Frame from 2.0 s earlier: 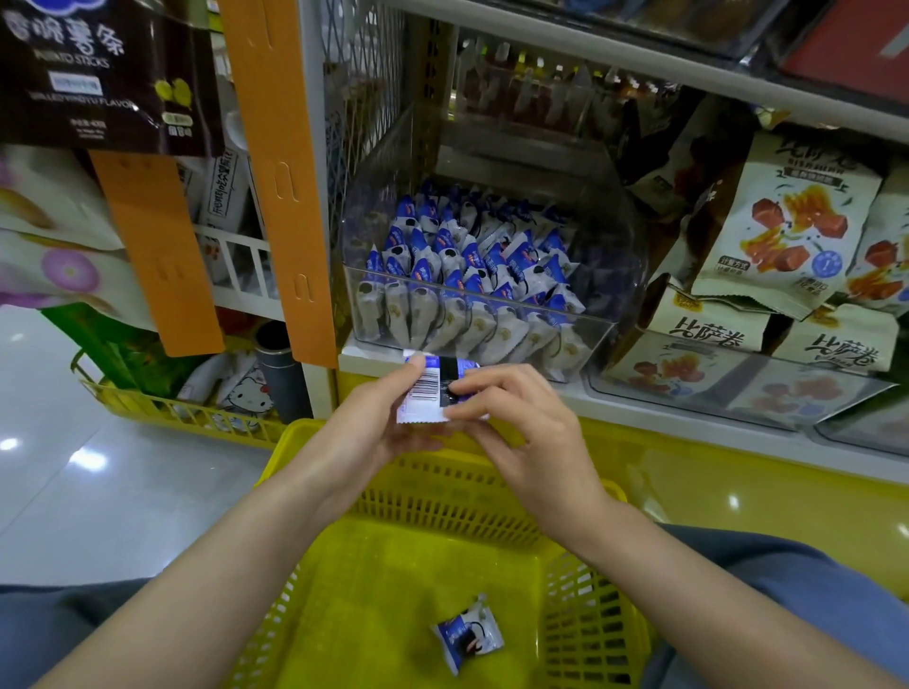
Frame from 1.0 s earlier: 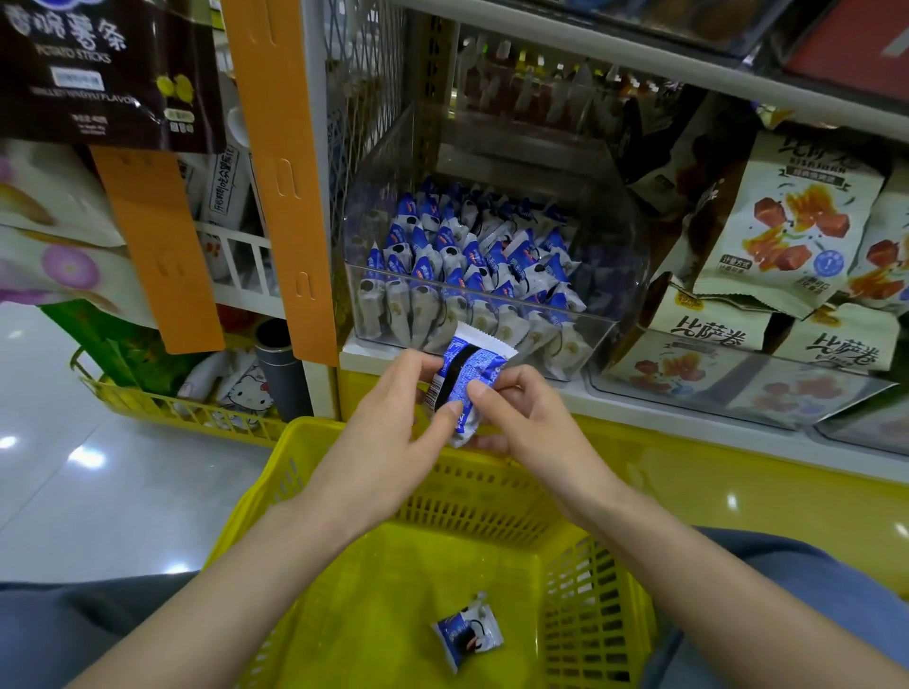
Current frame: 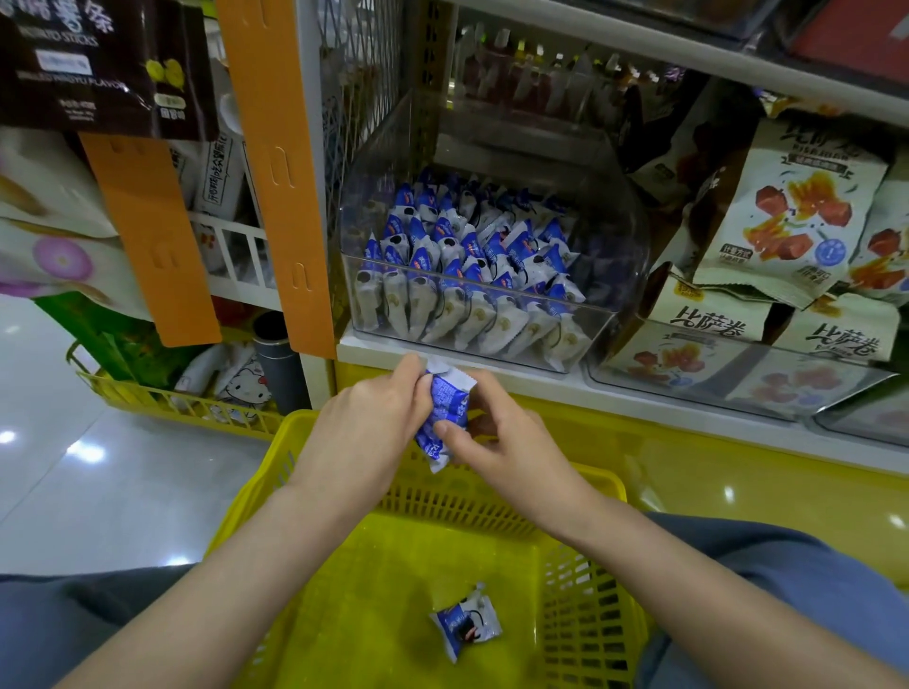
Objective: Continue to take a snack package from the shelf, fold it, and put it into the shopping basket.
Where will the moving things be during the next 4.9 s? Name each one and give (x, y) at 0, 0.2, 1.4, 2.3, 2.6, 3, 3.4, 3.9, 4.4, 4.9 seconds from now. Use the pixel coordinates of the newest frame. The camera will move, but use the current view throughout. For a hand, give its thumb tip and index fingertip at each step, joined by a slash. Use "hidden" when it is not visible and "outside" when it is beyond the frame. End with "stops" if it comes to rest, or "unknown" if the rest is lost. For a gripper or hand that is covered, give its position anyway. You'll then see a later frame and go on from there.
blue and white cookie packet: (445, 411) (446, 409) (431, 370) (497, 178) (491, 204) (474, 229) hidden hidden hidden hidden
blue and white cookie packet: hidden hidden hidden hidden hidden hidden hidden (507, 230) (489, 173) (461, 294)
left hand: (431, 373)/(419, 386) (431, 373)/(421, 386) (405, 343)/(434, 342) (426, 279)/(416, 284) (426, 267)/(419, 283) (424, 262)/(421, 282) (423, 260)/(424, 281) (423, 261)/(424, 283) (415, 248)/(437, 240) (449, 357)/(414, 291)
right hand: (429, 420)/(430, 384) (433, 411)/(438, 397) (460, 382)/(446, 376) (506, 173)/(515, 185) (493, 203)/(510, 190) (461, 219)/(475, 213) (491, 182)/(492, 186) (486, 215)/(501, 221) (511, 127)/(512, 117) (491, 305)/(485, 277)

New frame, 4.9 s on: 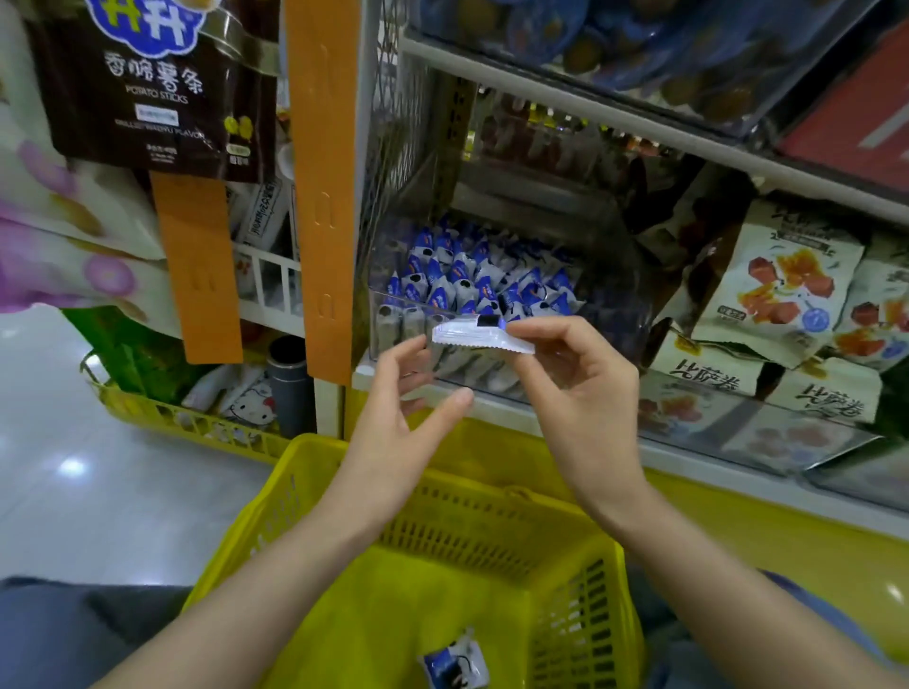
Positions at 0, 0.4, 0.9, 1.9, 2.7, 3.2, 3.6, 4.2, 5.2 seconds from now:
blue and white cookie packet: (481, 335) (456, 445) (436, 440) (451, 403) (461, 425) (478, 392) (423, 397) (469, 432) (469, 450)
left hand: (469, 392)/(437, 329) (473, 417)/(483, 401) (422, 382)/(444, 396) (449, 398)/(454, 397) (425, 395)/(432, 408) (416, 383)/(435, 399) (414, 382)/(420, 369) (471, 445)/(478, 404) (466, 455)/(465, 450)
right hand: (507, 347)/(506, 322) (477, 388)/(474, 410) (441, 427)/(440, 438) (482, 403)/(481, 405) (484, 398)/(482, 419) (509, 378)/(495, 370) (443, 436)/(454, 390) (478, 407)/(472, 411) (472, 406)/(441, 438)

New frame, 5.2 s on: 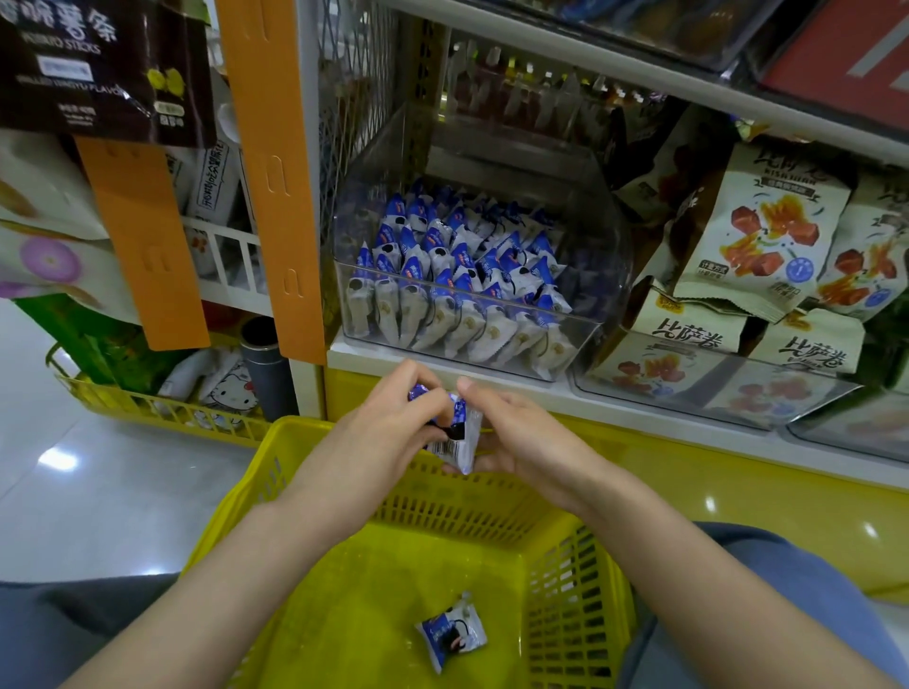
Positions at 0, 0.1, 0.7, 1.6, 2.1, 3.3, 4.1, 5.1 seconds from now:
blue and white cookie packet: (449, 423) (452, 418) (432, 405) (428, 420) (449, 396) (426, 398) (497, 219) (487, 244)
left hand: (446, 429)/(445, 423) (444, 424)/(441, 413) (421, 408)/(436, 364) (410, 384)/(425, 381) (432, 397)/(439, 372) (420, 349)/(431, 360) (422, 283)/(420, 294) (420, 275)/(423, 290)
right hand: (450, 378)/(420, 413) (459, 384)/(426, 403) (436, 388)/(421, 380) (409, 425)/(411, 386) (432, 400)/(438, 367) (435, 399)/(424, 380) (500, 210)/(515, 209) (477, 237)/(484, 242)

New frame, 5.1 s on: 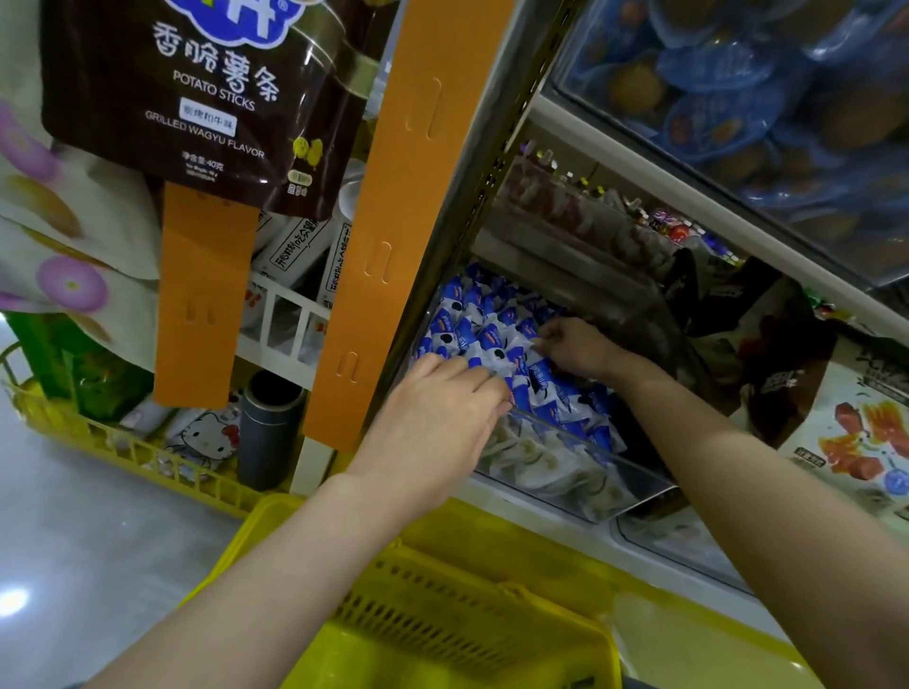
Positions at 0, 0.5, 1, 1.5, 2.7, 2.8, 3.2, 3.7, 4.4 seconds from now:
blue and white cookie packet: hidden (561, 341) (574, 306) (527, 499) (494, 522) (484, 528) (492, 607) (502, 584) (491, 504)
left hand: (506, 399)/(497, 408) (501, 403)/(494, 410) (513, 392)/(519, 390) (518, 454)/(538, 453) (477, 500)/(482, 499) (465, 488)/(486, 498) (495, 533)/(512, 561) (488, 513)/(491, 531) (480, 490)/(506, 494)
right hand: (530, 339)/(532, 344) (545, 337)/(559, 353) (580, 285)/(587, 281) (536, 461)/(550, 441) (519, 541)/(512, 514) (507, 568)/(493, 538) (496, 543)/(495, 538) (515, 530)/(514, 536) (525, 521)/(521, 494)

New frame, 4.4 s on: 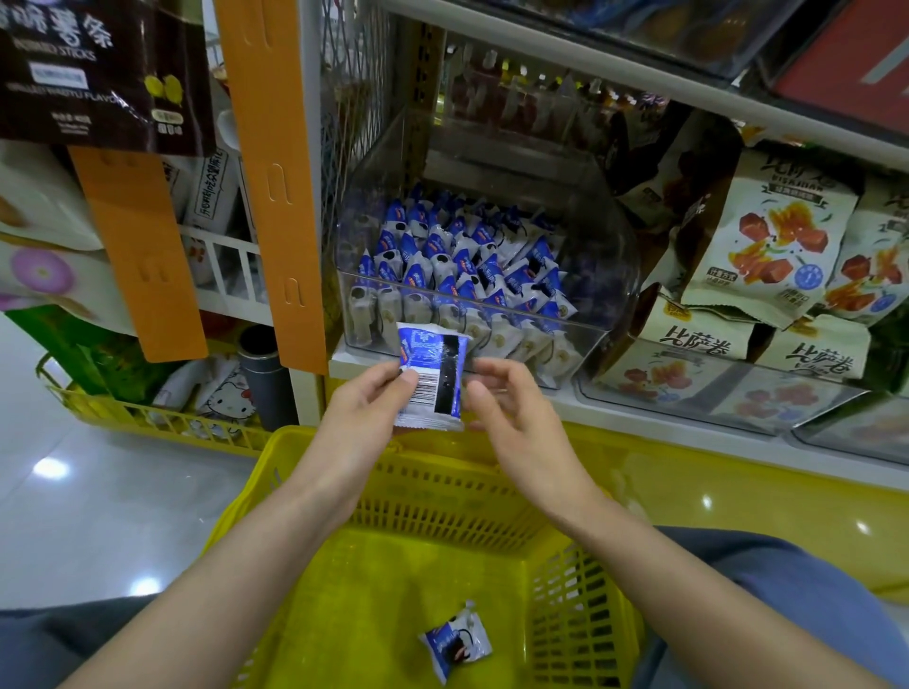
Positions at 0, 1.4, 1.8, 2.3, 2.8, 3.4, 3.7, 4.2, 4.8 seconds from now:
blue and white cookie packet: (430, 376) (431, 428) (445, 416) (438, 394) (438, 386) (522, 193) (513, 227) (511, 241) hidden
left hand: (418, 367)/(441, 366) (410, 384)/(408, 418) (429, 407)/(442, 401) (425, 378)/(438, 376) (412, 336)/(446, 367) (436, 276)/(435, 276) (428, 283)/(417, 305) (430, 282)/(423, 300) (433, 282)/(425, 299)
right hand: (463, 385)/(459, 365) (421, 431)/(419, 386) (437, 412)/(443, 383) (433, 411)/(435, 380) (439, 409)/(440, 377) (525, 187)/(547, 172) (507, 227)/(525, 213) (501, 246)/(515, 234) (515, 207)/(522, 218)

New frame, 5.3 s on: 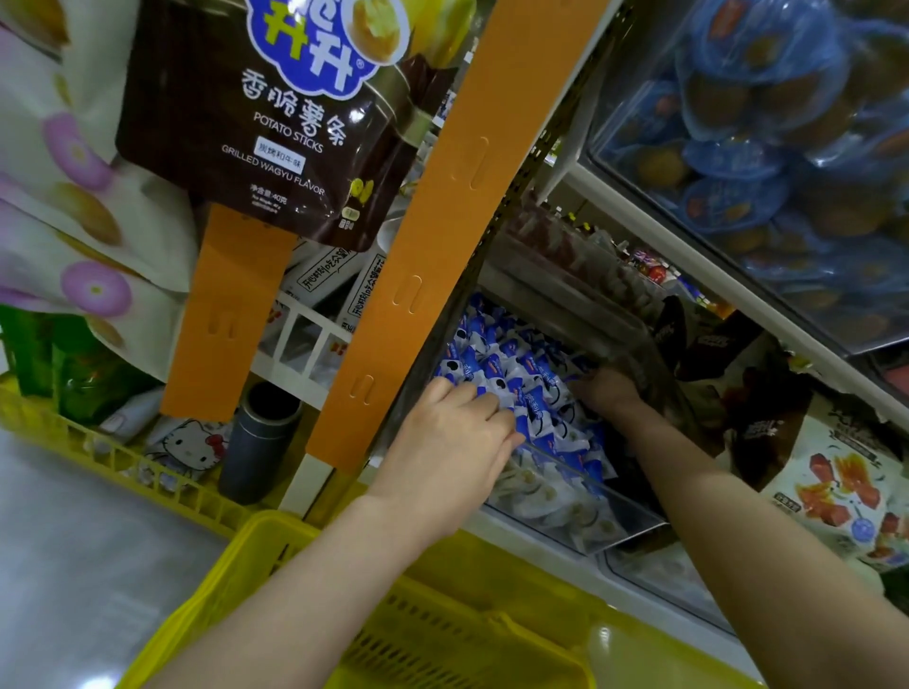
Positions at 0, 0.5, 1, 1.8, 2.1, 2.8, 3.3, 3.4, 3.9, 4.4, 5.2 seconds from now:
blue and white cookie packet: (579, 384) (597, 344) (539, 548) (497, 644) (518, 581) (512, 596) (515, 641) (519, 634) (544, 563) (499, 535) (519, 579)
left hand: (523, 434)/(505, 439) (529, 421)/(525, 412) (547, 514)/(572, 504) (502, 570)/(487, 597) (515, 595)/(502, 564) (490, 544)/(496, 553) (504, 559)/(514, 572) (502, 553)/(516, 563) (482, 528)/(484, 559) (479, 523)/(502, 518) (494, 579)/(538, 560)
right hand: (569, 381)/(578, 388) (628, 327)/(620, 328) (560, 502)/(548, 508) (508, 589)/(505, 580) (545, 549)/(552, 562) (509, 606)/(519, 595) (506, 583)/(504, 587) (516, 570)/(520, 577) (552, 545)/(556, 543) (516, 572)/(527, 526) (515, 566)/(508, 532)

